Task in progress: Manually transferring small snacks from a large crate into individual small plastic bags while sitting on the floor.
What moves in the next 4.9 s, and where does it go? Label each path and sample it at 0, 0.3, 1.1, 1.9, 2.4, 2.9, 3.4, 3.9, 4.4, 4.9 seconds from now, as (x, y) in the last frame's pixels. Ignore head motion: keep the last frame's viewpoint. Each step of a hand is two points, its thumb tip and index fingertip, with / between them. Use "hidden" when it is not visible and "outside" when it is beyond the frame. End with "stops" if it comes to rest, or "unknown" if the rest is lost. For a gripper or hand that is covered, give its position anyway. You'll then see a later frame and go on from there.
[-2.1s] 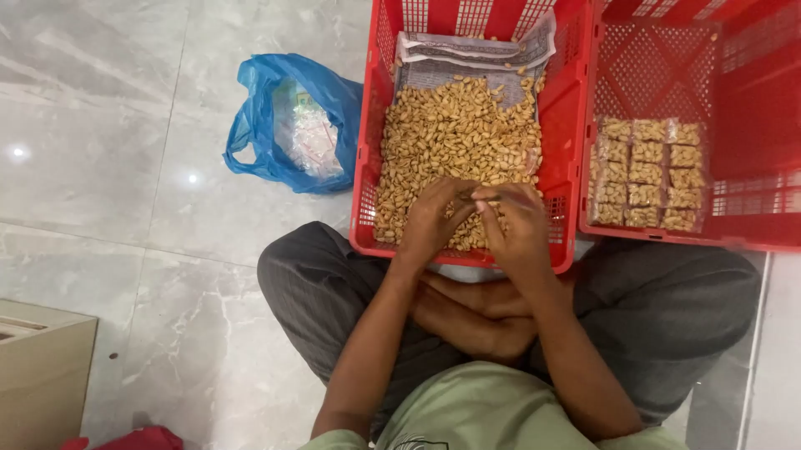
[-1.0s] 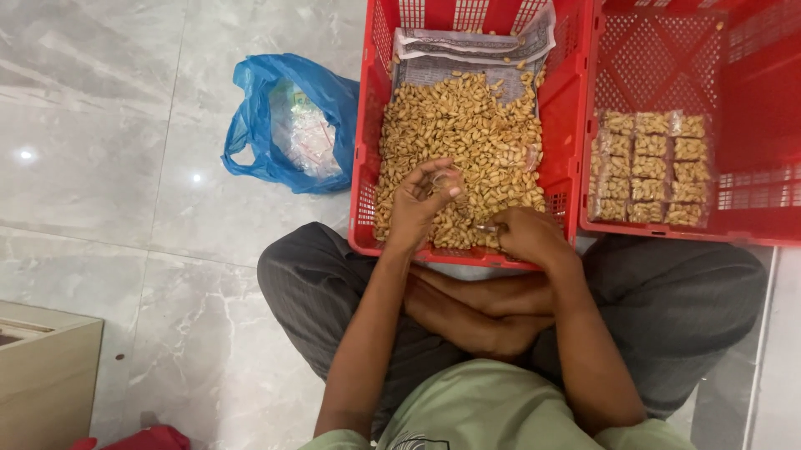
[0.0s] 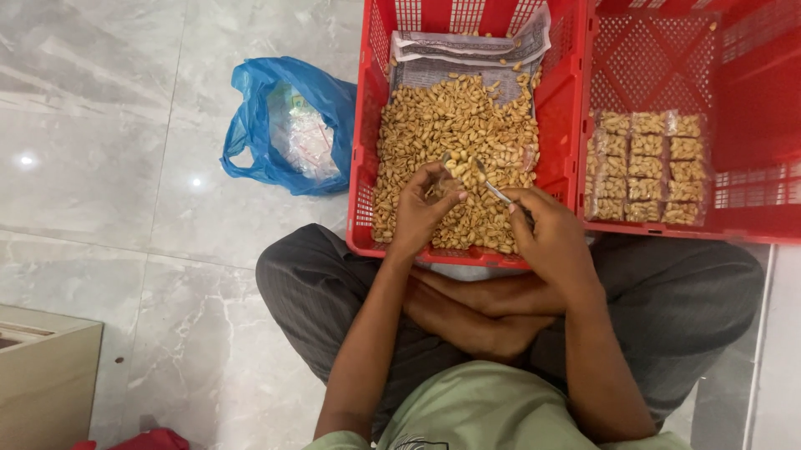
metal spoon: (491, 186) (488, 176) (524, 186) (546, 171) (574, 170) (630, 171) (536, 165) (543, 166) (549, 165) (530, 171)
small clear plastic snack bag: (449, 184) (451, 183) (455, 191) (465, 194) (472, 204) (474, 201) (488, 197) (488, 195) (495, 194) (486, 195)
left hand: (467, 195)/(452, 170) (467, 194)/(454, 168) (476, 204)/(465, 167) (481, 219)/(470, 180) (482, 225)/(481, 191) (479, 220)/(477, 191) (482, 216)/(480, 186) (464, 196)/(466, 192) (472, 197)/(476, 188) (482, 217)/(476, 167)
right hand: (516, 211)/(500, 198) (517, 203)/(505, 190) (500, 188)/(501, 183) (521, 182)/(520, 172) (544, 180)/(551, 170) (595, 175)/(593, 173) (505, 195)/(506, 192) (507, 184)/(506, 185) (512, 182)/(510, 183) (501, 192)/(501, 193)

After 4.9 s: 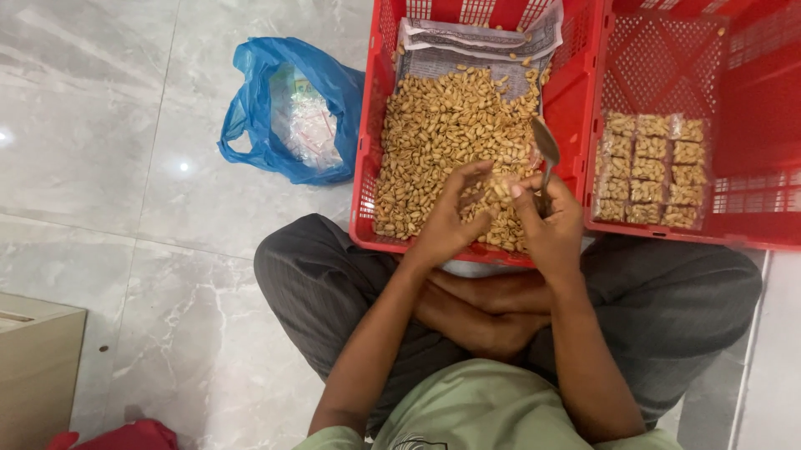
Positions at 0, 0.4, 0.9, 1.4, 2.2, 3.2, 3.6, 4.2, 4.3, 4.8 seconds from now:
metal spoon: (547, 167) (542, 169) (602, 193) (564, 197) (495, 212) (511, 184) (512, 179) (517, 188) (504, 206) (488, 215)
small clear plastic snack bag: (499, 190) (496, 200) (487, 199) (482, 199) (457, 185) (464, 184) (464, 184) (463, 178) (467, 180) (495, 195)
left hand: (494, 212)/(491, 161) (506, 214)/(504, 174) (501, 209)/(502, 182) (501, 210)/(496, 184) (482, 184)/(473, 164) (483, 188)/(473, 173) (483, 187)/(473, 158) (475, 188)/(460, 146) (475, 192)/(470, 151) (503, 214)/(494, 170)
right hand: (515, 188)/(516, 188) (525, 187)/(510, 194) (593, 185)/(563, 184) (550, 195)/(532, 195) (517, 224)/(498, 220) (535, 214)/(520, 193) (538, 204)/(520, 188) (537, 203)/(526, 190) (523, 220)/(511, 209) (505, 192)/(505, 181)

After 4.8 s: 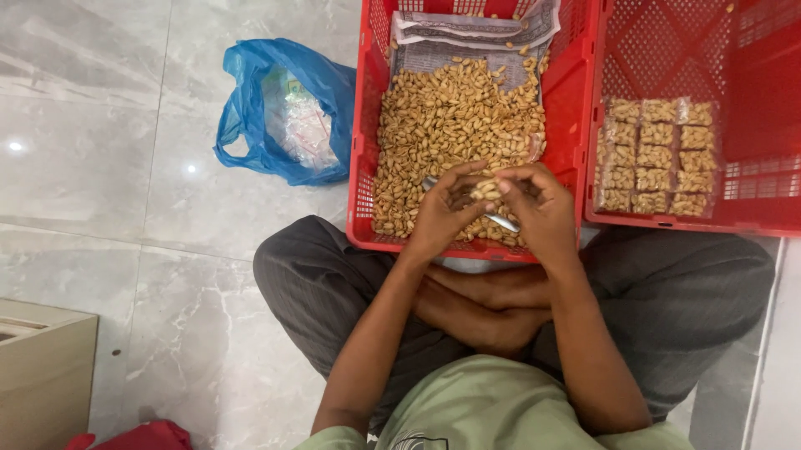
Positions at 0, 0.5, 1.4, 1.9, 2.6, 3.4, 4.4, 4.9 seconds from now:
left hand: (497, 209)/(486, 163) (475, 186)/(479, 179) (481, 185)/(475, 177) (482, 186)/(474, 170) (490, 198)/(485, 176) (485, 193)/(486, 182) stops
right hand: (498, 186)/(498, 174) (524, 171)/(521, 168) (500, 180)/(496, 179) (490, 186)/(487, 184) (511, 174)/(500, 173) (487, 191)/(488, 185) stops

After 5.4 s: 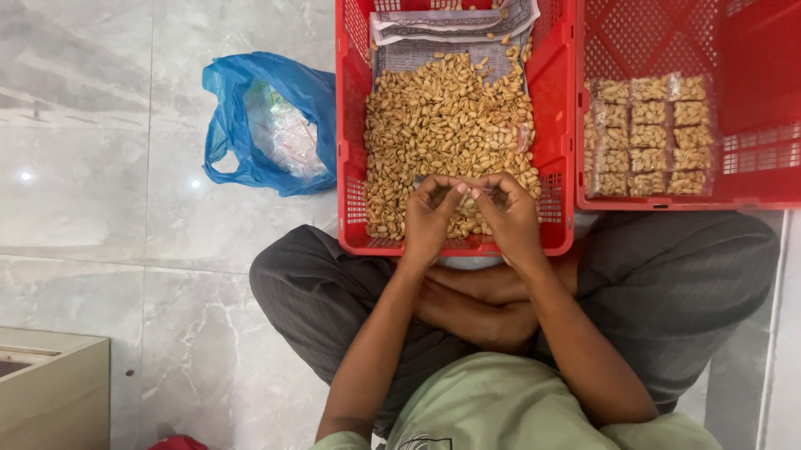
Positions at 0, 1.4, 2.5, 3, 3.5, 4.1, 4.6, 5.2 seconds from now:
left hand: (465, 188)/(464, 185) (458, 188)/(462, 187) (460, 189)/(464, 188) (444, 182)/(447, 182) (475, 207)/(462, 180) (454, 195)/(459, 168) (458, 194)/(447, 182) (456, 191)/(451, 183)
right hand: (472, 193)/(474, 187) (474, 194)/(474, 188) (468, 194)/(470, 192) (469, 197)/(471, 194) (465, 203)/(474, 191) (468, 193)/(472, 173) (457, 197)/(463, 177) (457, 199)/(459, 181)

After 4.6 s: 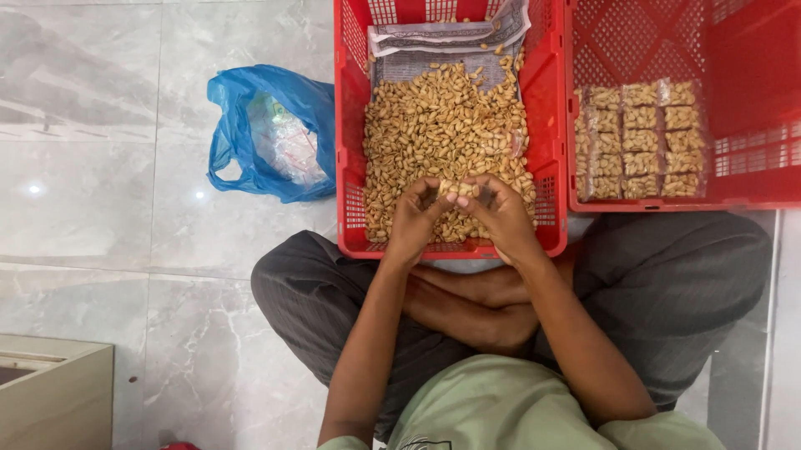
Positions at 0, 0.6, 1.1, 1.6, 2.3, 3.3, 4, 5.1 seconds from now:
small clear plastic snack bag: (458, 190) (455, 191) (455, 195) (461, 193) (457, 195) (461, 200) (452, 199) (445, 200)
left hand: (456, 196)/(445, 185) (453, 193)/(449, 186) (448, 186)/(447, 189) (450, 190)/(446, 177) (464, 198)/(458, 190) (220, 170)/(224, 156) (452, 210)/(447, 193) (446, 210)/(440, 199)
right hand: (455, 199)/(461, 179) (455, 201)/(457, 183) (461, 193)/(461, 191) (468, 208)/(467, 172) (459, 195)/(460, 185) (468, 199)/(464, 189) (457, 208)/(457, 197) (451, 212)/(451, 195)

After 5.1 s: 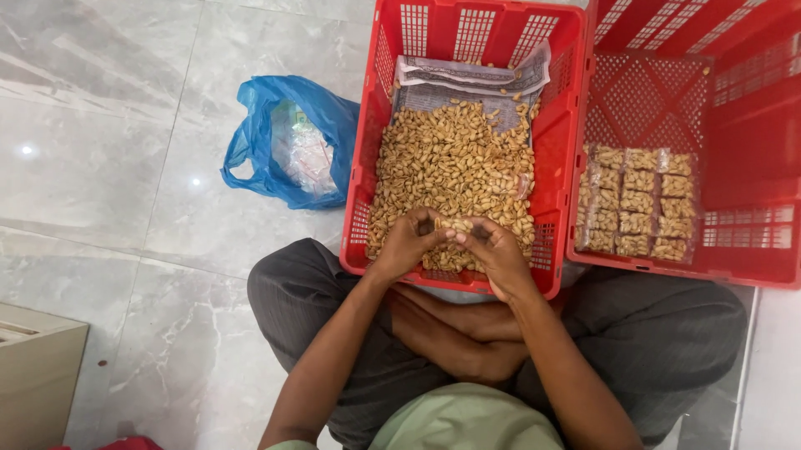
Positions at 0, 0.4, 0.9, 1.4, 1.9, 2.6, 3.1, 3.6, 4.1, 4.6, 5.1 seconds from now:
left hand: (452, 236)/(448, 225) (454, 232)/(452, 226) (443, 226)/(450, 201) (452, 232)/(449, 226) (440, 222)/(447, 200) (456, 237)/(453, 218) (450, 233)/(447, 222) (455, 232)/(452, 222) (444, 228)/(452, 211) (453, 238)/(449, 222) (438, 234)/(456, 224)
right hand: (458, 239)/(460, 223) (459, 234)/(462, 228) (460, 234)/(472, 203) (459, 232)/(460, 227) (462, 232)/(471, 204) (462, 228)/(460, 218) (454, 240)/(457, 219) (457, 231)/(460, 219) (465, 231)/(467, 210) (459, 232)/(460, 222) (466, 227)/(472, 202)

